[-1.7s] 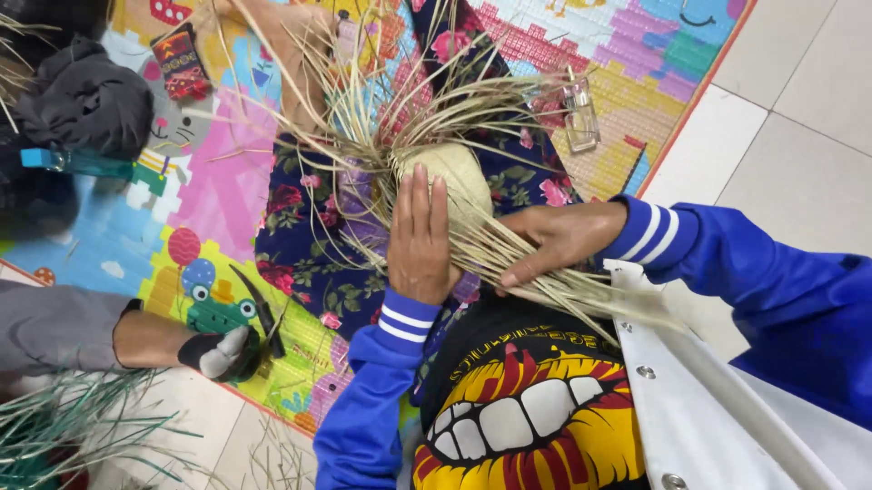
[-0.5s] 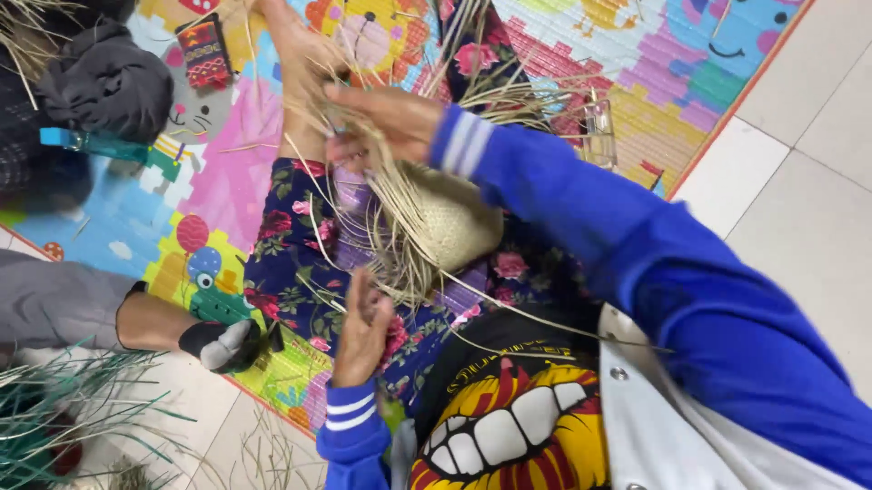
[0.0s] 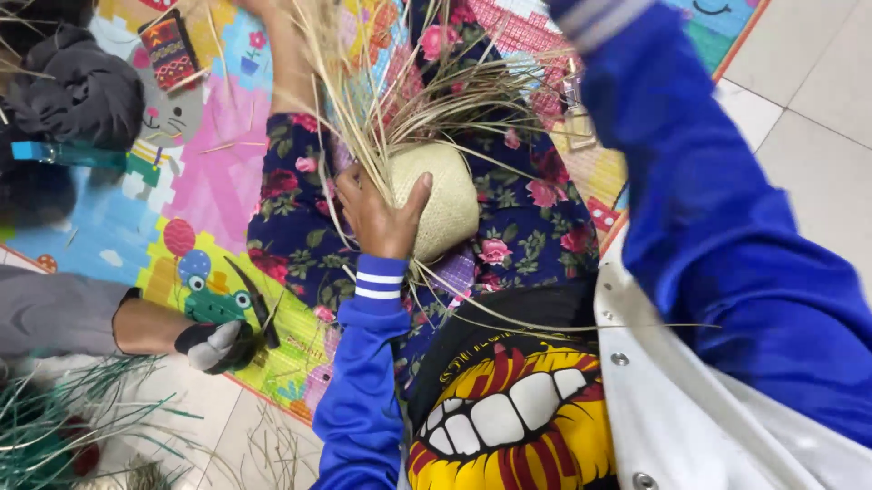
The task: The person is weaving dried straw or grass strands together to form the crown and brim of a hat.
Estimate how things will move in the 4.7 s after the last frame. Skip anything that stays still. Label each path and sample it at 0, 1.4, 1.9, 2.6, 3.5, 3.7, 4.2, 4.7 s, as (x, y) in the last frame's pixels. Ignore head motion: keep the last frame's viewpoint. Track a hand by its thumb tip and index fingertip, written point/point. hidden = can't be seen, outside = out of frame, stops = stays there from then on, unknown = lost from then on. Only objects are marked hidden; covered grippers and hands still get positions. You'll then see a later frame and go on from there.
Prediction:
left hand: (433, 184)/(372, 164) (392, 233)/(380, 190) (403, 230)/(377, 211) (406, 229)/(394, 220) (406, 230)/(387, 216) (407, 229)/(383, 213) (406, 283)/(389, 217) (387, 207)/(388, 186)

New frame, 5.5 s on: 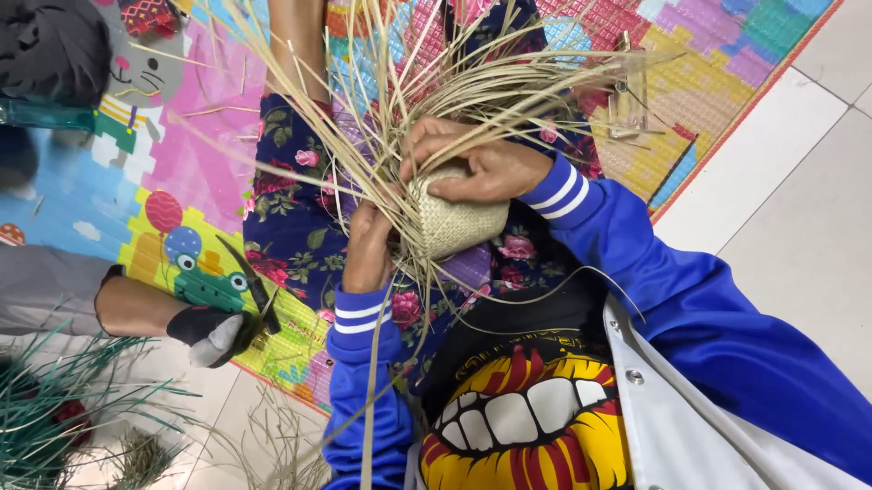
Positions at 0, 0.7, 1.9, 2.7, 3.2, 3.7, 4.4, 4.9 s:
partly woven straw hat: (455, 204) (457, 200) (453, 200) (460, 196) (457, 196) (462, 194) (458, 191) (459, 185)
left hand: (394, 203)/(400, 190) (404, 210)/(402, 198) (402, 247)/(408, 248) (403, 194)/(397, 168) (399, 198)/(398, 197) (408, 203)/(406, 199) (409, 199)/(414, 202) (404, 204)/(406, 187)
right hand: (423, 189)/(408, 176) (423, 169)/(411, 159) (413, 154)/(397, 146) (417, 155)/(403, 155) (416, 155)/(403, 155) (420, 178)/(409, 173) (403, 167)/(412, 163) (433, 155)/(433, 122)

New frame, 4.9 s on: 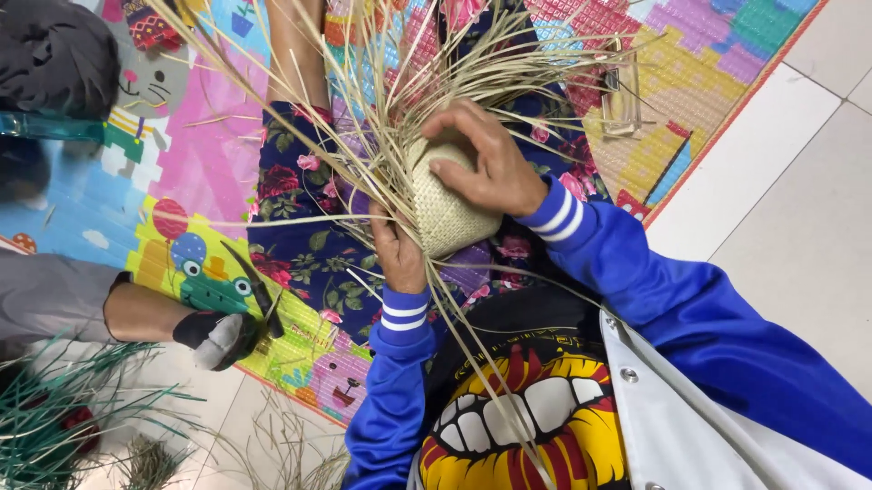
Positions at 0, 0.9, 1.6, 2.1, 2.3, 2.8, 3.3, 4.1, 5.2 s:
right hand: (425, 165)/(423, 133) (410, 195)/(415, 171) (409, 194)/(414, 169) (403, 192)/(405, 183) (398, 177)/(401, 178) (410, 209)/(403, 171) (413, 204)/(405, 174) (413, 210)/(412, 189) (408, 219)/(412, 193)

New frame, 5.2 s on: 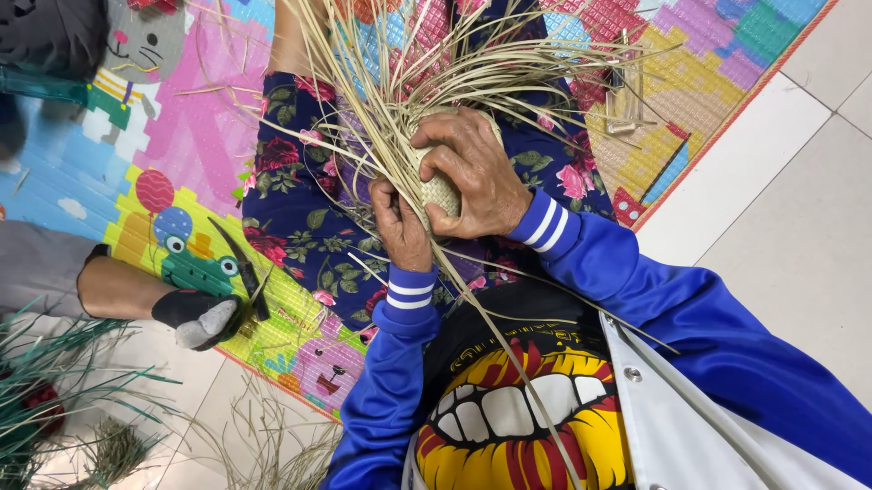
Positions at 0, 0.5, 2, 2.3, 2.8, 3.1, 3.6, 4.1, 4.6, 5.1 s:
left hand: (403, 190)/(411, 191) (402, 188)/(411, 188) (407, 186)/(412, 183) (410, 188)/(413, 182) (409, 187)/(418, 186) (400, 203)/(392, 183) (474, 238)/(397, 211) (448, 125)/(367, 81) outside (68, 222)/(68, 222)
right hand: (420, 201)/(426, 175) (421, 205)/(420, 179) (409, 201)/(413, 194) (409, 195)/(415, 190) (402, 166)/(415, 169) (412, 121)/(405, 142) (417, 127)/(409, 143) (457, 94)/(435, 97) (674, 126)/(680, 119) (630, 99)/(682, 60)

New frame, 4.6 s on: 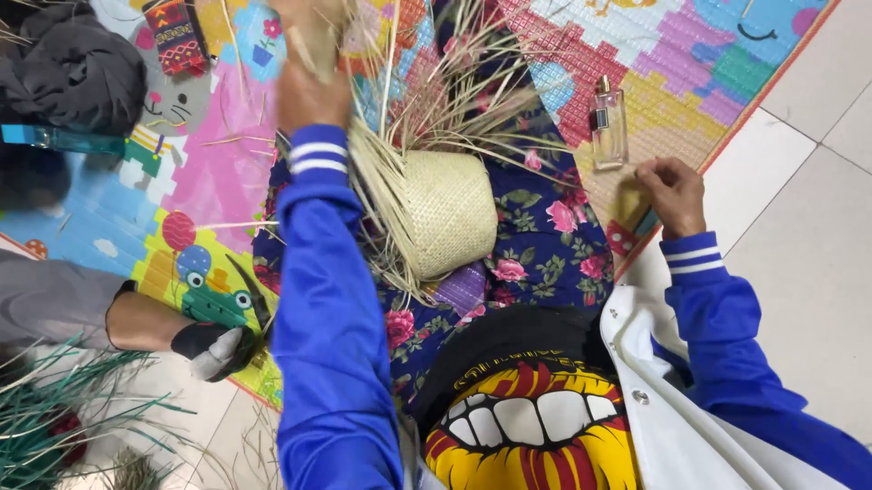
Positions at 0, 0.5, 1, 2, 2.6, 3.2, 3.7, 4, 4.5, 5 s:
partly woven straw hat: (444, 212) (444, 227) (443, 206) (444, 202) (445, 196) (446, 194) (445, 198) (439, 191) (443, 185) (432, 184)
clear glass perfume bottle: (608, 127) (608, 127) (706, 133) (389, 157) (390, 109) (409, 160) (390, 163) (406, 165) (406, 187) (369, 99)
left hand: (343, 51)/(322, 68) (75, 270)/(75, 270) (400, 251)/(361, 235) (370, 180)/(370, 177) (368, 180)/(370, 177) (367, 179)/(371, 171) (366, 183)/(367, 164) (348, 183)/(364, 167) (340, 186)/(368, 177) (385, 186)/(360, 161)
right hand: (640, 171)/(644, 165) (599, 147)/(641, 113) (721, 142)/(710, 101) (365, 178)/(385, 137) (372, 134)/(377, 114) (385, 161)/(395, 134) (369, 167)/(379, 138) (390, 178)/(392, 135) (385, 196)/(390, 158) (345, 84)/(357, 74)

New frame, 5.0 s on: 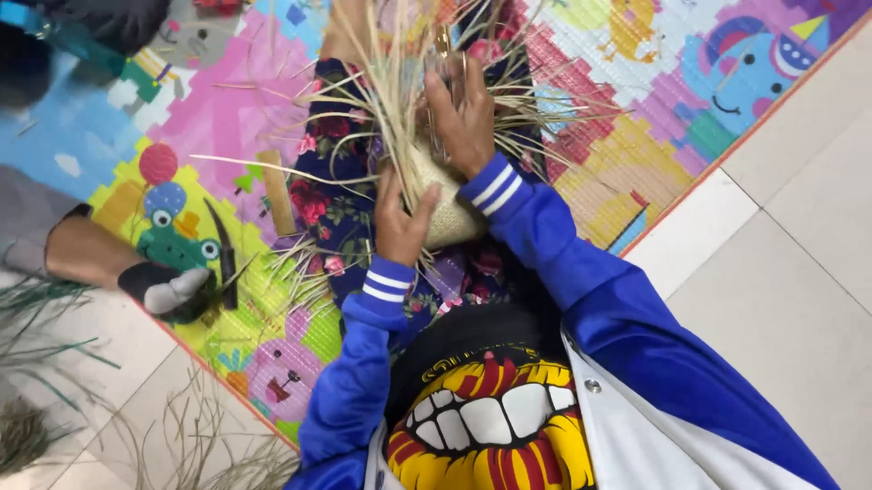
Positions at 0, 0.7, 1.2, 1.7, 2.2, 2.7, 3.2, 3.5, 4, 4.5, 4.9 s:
partly woven straw hat: (443, 191) (450, 188) (449, 186) (449, 184) (449, 191) (461, 202) (461, 213) (459, 210) (457, 215) (454, 224) (453, 222)
clear glass perfume bottle: (444, 98) (472, 189) (446, 147) (431, 98) (427, 80) (516, 250) (524, 242) (471, 234) (462, 160) (472, 161) (474, 159)
left hand: (439, 188)/(413, 156) (424, 167)/(431, 167) (414, 167)/(419, 149) (417, 165)/(421, 164) (411, 171)/(416, 155) (424, 176)/(405, 143) (431, 167)/(401, 158) (429, 172)/(402, 169) (429, 181)/(417, 173) (423, 174)/(397, 164) (421, 179)/(396, 168)
right hand: (433, 78)/(441, 71) (442, 192)/(464, 148) (426, 145)/(447, 100) (419, 114)/(428, 82) (415, 95)/(433, 68) (526, 226)/(509, 216) (511, 239)/(520, 192) (451, 255)/(480, 196) (452, 193)/(458, 149) (457, 172)/(464, 125) (464, 168)/(468, 131)

